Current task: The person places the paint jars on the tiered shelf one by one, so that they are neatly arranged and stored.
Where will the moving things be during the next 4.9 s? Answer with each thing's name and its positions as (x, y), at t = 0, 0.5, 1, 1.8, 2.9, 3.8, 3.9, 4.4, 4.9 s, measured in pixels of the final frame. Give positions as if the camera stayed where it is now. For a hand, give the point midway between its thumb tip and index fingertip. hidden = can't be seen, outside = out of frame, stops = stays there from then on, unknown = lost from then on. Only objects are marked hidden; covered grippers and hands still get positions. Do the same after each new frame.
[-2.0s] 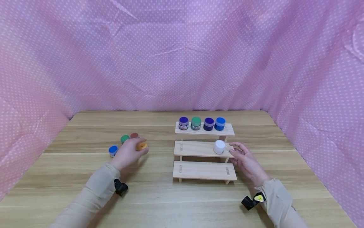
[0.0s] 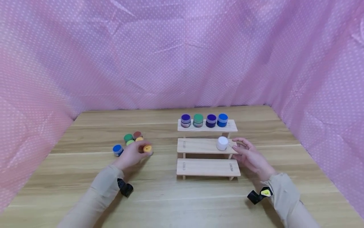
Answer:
orange-yellow paint jar: (148, 149) (148, 149) (149, 147) (156, 144) (175, 136) (196, 141) (198, 141) (206, 142) (211, 145)
left hand: (148, 150) (148, 148) (149, 147) (156, 144) (176, 136) (198, 139) (200, 140) (209, 141) (214, 143)

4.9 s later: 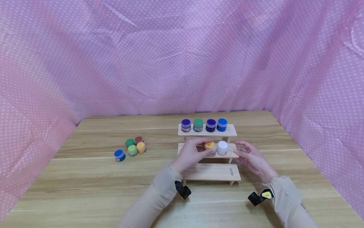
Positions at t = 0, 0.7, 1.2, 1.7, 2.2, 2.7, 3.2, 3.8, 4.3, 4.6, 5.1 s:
left hand: (213, 146) (215, 148) (214, 147) (214, 147) (210, 146) (199, 148) (182, 149) (158, 148) (132, 146) (121, 146) (115, 146)

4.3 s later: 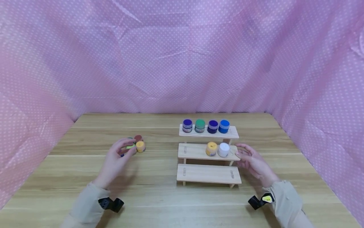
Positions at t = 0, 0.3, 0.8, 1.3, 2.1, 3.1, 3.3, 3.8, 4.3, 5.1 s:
blue paint jar: (119, 154) (119, 154) (119, 154) (119, 154) (119, 154) (119, 152) (118, 151) (114, 148) (117, 146) (131, 143)
left hand: (133, 145) (121, 144) (115, 145) (114, 148) (118, 153) (114, 148) (112, 148) (108, 145) (112, 143) (124, 141)

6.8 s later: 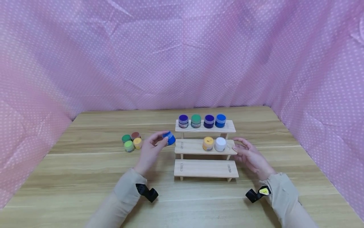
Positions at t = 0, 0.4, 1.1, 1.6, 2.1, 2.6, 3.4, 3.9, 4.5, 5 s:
blue paint jar: (169, 139) (175, 140) (184, 142) (189, 142) (193, 142) (196, 144) stops
left hand: (167, 136) (173, 137) (184, 140) (190, 140) (195, 140) (197, 143) (196, 144) (191, 141) (176, 141) (162, 143)

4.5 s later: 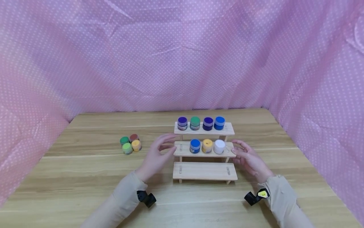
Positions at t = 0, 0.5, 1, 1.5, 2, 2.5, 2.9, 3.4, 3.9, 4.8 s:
left hand: (175, 143) (161, 145) (149, 146) (139, 146) (130, 144) stops

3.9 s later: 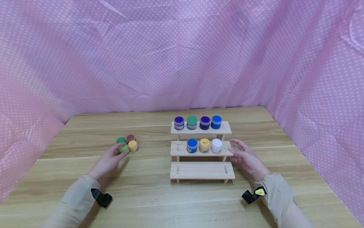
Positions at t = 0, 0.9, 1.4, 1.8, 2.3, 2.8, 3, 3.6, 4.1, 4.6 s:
lime green paint jar: (123, 149) (124, 149) (122, 151) (122, 153) (122, 154) (120, 150) (120, 148) (121, 147) (127, 143) (135, 141)
left hand: (125, 148) (124, 147) (122, 151) (122, 153) (121, 153) (119, 148) (118, 147) (120, 145) (127, 142) (134, 139)

